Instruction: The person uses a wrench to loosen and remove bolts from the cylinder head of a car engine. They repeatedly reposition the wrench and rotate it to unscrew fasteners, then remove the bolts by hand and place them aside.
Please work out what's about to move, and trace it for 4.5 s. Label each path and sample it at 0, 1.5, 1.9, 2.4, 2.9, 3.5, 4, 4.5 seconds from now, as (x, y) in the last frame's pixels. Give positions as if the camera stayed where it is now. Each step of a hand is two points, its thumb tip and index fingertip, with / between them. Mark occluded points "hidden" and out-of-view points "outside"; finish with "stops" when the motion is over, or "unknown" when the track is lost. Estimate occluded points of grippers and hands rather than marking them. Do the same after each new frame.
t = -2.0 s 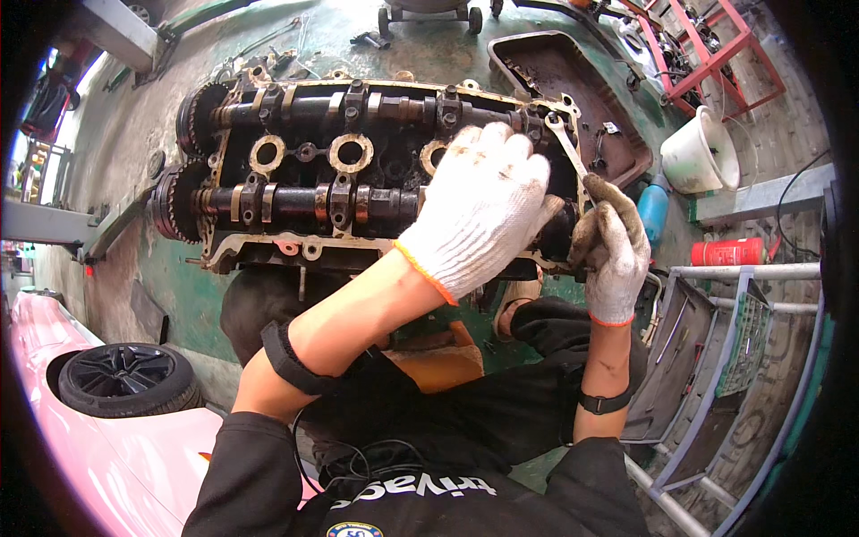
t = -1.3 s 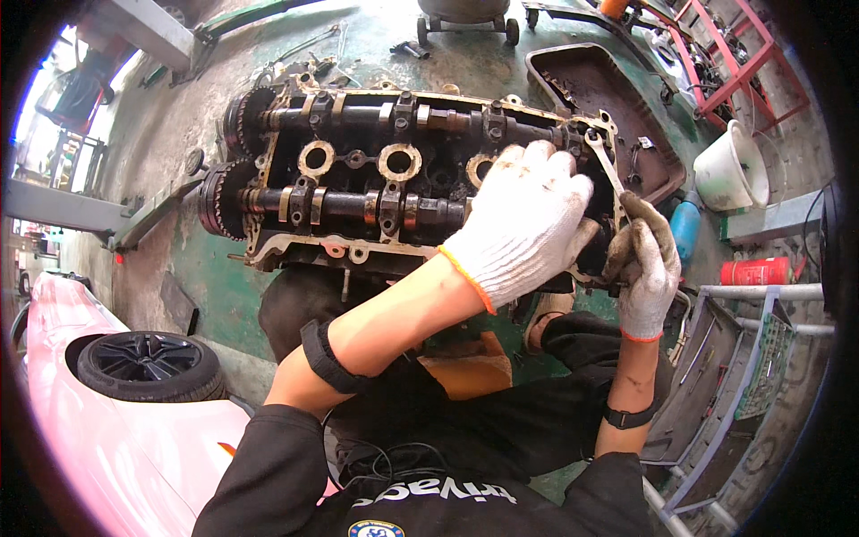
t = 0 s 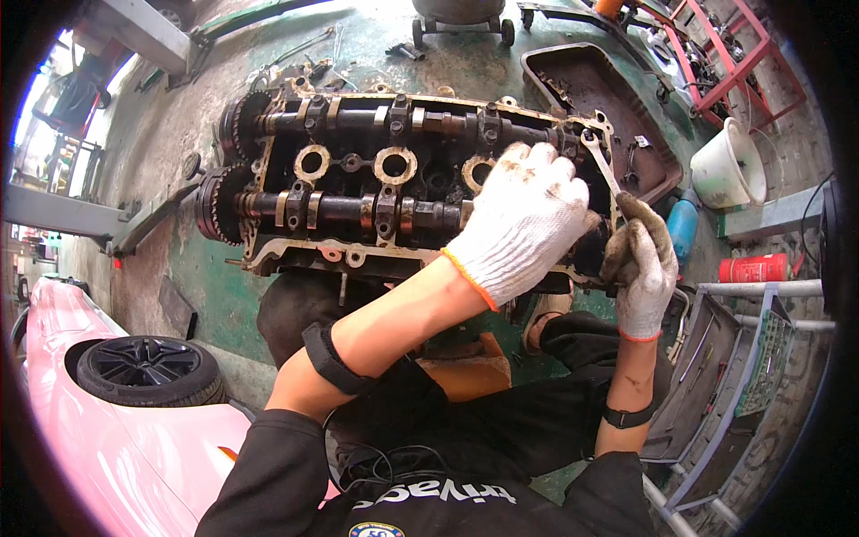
left hand: (585, 222)/(566, 199) (589, 216)/(573, 204) (575, 216)/(571, 197) (572, 209)/(558, 200) (574, 211)/(568, 191) (579, 209)/(564, 195) (542, 285)/(550, 268) (464, 346)/(461, 339)

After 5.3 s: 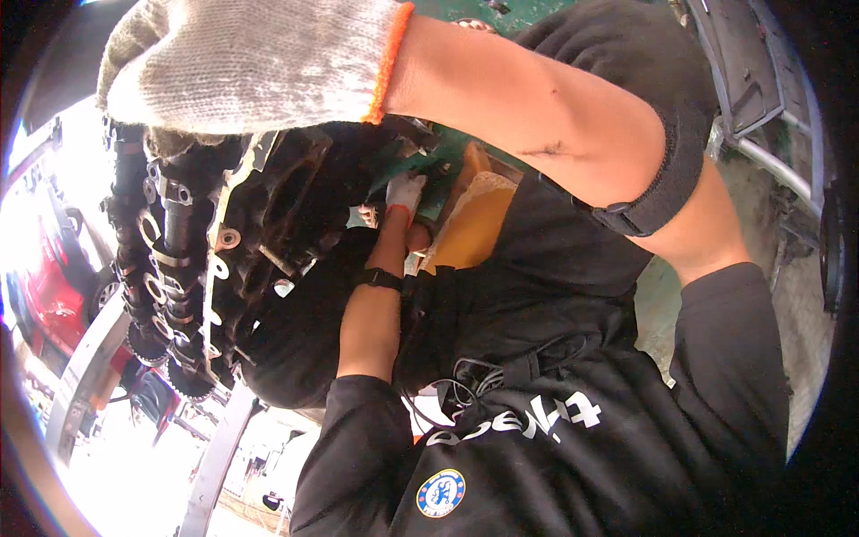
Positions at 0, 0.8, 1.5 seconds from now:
left hand: (428, 172)/(418, 172) (474, 303)/(453, 253) (116, 167)/(109, 131)
right hand: (130, 111)/(130, 113) (189, 30)/(197, 42) (205, 9)/(198, 35)

